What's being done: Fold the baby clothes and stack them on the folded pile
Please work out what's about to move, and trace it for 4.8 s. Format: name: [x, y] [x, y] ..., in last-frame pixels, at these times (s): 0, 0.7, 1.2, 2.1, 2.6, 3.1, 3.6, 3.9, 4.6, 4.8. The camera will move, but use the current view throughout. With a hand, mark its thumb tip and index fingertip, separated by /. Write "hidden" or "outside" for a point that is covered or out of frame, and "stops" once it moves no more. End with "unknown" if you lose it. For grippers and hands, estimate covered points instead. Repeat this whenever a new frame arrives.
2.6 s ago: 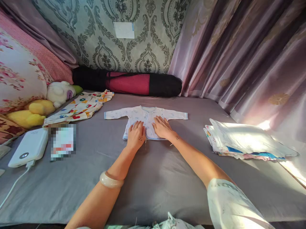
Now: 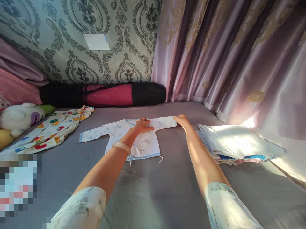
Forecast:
right hand: [175, 119]/[175, 122] [156, 108]/[156, 109] [148, 112]/[148, 113] [144, 122]/[141, 118] [140, 127]/[140, 121] [143, 124]/[145, 118] [145, 123]/[147, 118] [143, 139]/[144, 129] [134, 133]/[134, 128] [128, 133]/[130, 126]

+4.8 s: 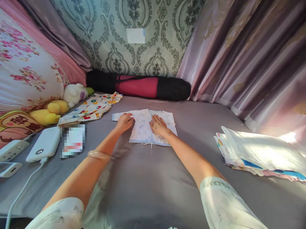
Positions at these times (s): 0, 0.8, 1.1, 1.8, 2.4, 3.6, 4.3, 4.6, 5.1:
left hand: [132, 118]/[132, 115] [116, 113]/[115, 113] [114, 107]/[113, 105] unknown
right hand: [150, 122]/[152, 116] [137, 115]/[138, 112] [133, 117]/[139, 111] [149, 104]/[147, 107] [163, 107]/[155, 110] [158, 115]/[157, 109] [155, 119]/[153, 114] [157, 117]/[156, 112] [159, 114]/[161, 110]

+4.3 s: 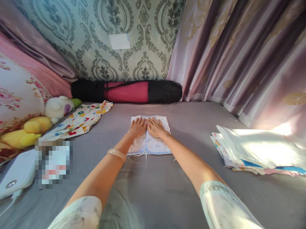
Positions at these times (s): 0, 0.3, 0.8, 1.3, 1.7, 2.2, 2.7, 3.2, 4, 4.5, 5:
left hand: [146, 124]/[145, 119] [146, 123]/[144, 118] [145, 120]/[142, 116] [145, 122]/[142, 117] [146, 133]/[146, 125] [145, 137]/[144, 128] [145, 145]/[144, 135] [136, 150]/[137, 139] [129, 158]/[131, 153] [126, 153]/[129, 154] [128, 151]/[134, 148]
right hand: [148, 125]/[146, 120] [150, 123]/[149, 117] [152, 120]/[154, 115] [153, 121]/[156, 116] [150, 131]/[147, 123] [150, 134]/[148, 125] [147, 143]/[144, 134] [162, 147]/[158, 138] [173, 156]/[167, 150] [176, 151]/[169, 151] [174, 150]/[167, 148]

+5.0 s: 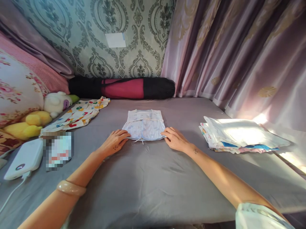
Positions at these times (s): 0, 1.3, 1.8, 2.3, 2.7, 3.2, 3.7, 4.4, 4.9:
white baby shirt with blue trim: [144, 125] [145, 123] stops
left hand: [126, 139]/[131, 137] [126, 124]/[130, 121] [128, 116]/[131, 113] [128, 115]/[128, 116] [128, 115]/[128, 116] [135, 116]/[135, 113] [141, 120]/[142, 115] [140, 118]/[140, 114] [139, 121]/[138, 116]
right hand: [167, 137]/[161, 136] [167, 124]/[157, 121] [162, 116]/[157, 112] [162, 114]/[162, 113] [162, 114]/[162, 114] [157, 111]/[157, 107] [145, 120]/[143, 114] [143, 119]/[142, 115] [141, 121]/[140, 117]

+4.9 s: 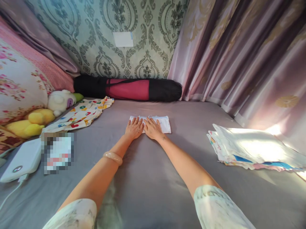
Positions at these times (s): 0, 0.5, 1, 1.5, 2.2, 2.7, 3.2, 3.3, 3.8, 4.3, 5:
left hand: [142, 125]/[142, 119] [147, 123]/[147, 118] [147, 124]/[147, 119] [141, 123]/[138, 118] [138, 122]/[137, 118] [139, 123]/[140, 119] [138, 123]/[139, 120] [137, 122]/[138, 119] [131, 121]/[134, 117] [126, 121]/[130, 116] [120, 116]/[127, 116]
right hand: [145, 125]/[143, 120] [150, 124]/[149, 119] [150, 124]/[149, 119] [157, 123]/[158, 118] [160, 123]/[162, 117] [157, 122]/[157, 116] [154, 123]/[153, 118] [150, 121]/[150, 117] [143, 124]/[143, 119] [136, 123]/[138, 118] [127, 124]/[128, 118]

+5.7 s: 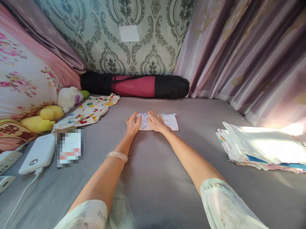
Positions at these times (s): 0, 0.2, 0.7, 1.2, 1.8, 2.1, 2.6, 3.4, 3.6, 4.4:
white baby shirt with blue trim: [156, 122] [156, 122] [156, 122] [155, 122] [156, 122] [156, 122] [155, 123] [156, 121] [156, 118] [157, 134]
left hand: [140, 116]/[140, 112] [146, 119]/[146, 114] [148, 121]/[147, 117] [149, 122]/[147, 117] [149, 123]/[147, 116] [144, 116]/[145, 116] [143, 116]/[143, 116] [142, 115]/[142, 114] [142, 111]/[142, 109] [133, 140]/[143, 139]
right hand: [148, 117]/[146, 111] [150, 120]/[149, 115] [152, 121]/[150, 116] [159, 121]/[158, 116] [166, 121]/[166, 115] [167, 117]/[165, 118] [168, 118]/[168, 115] [170, 115]/[169, 113] [172, 111]/[172, 109] [180, 138]/[172, 139]

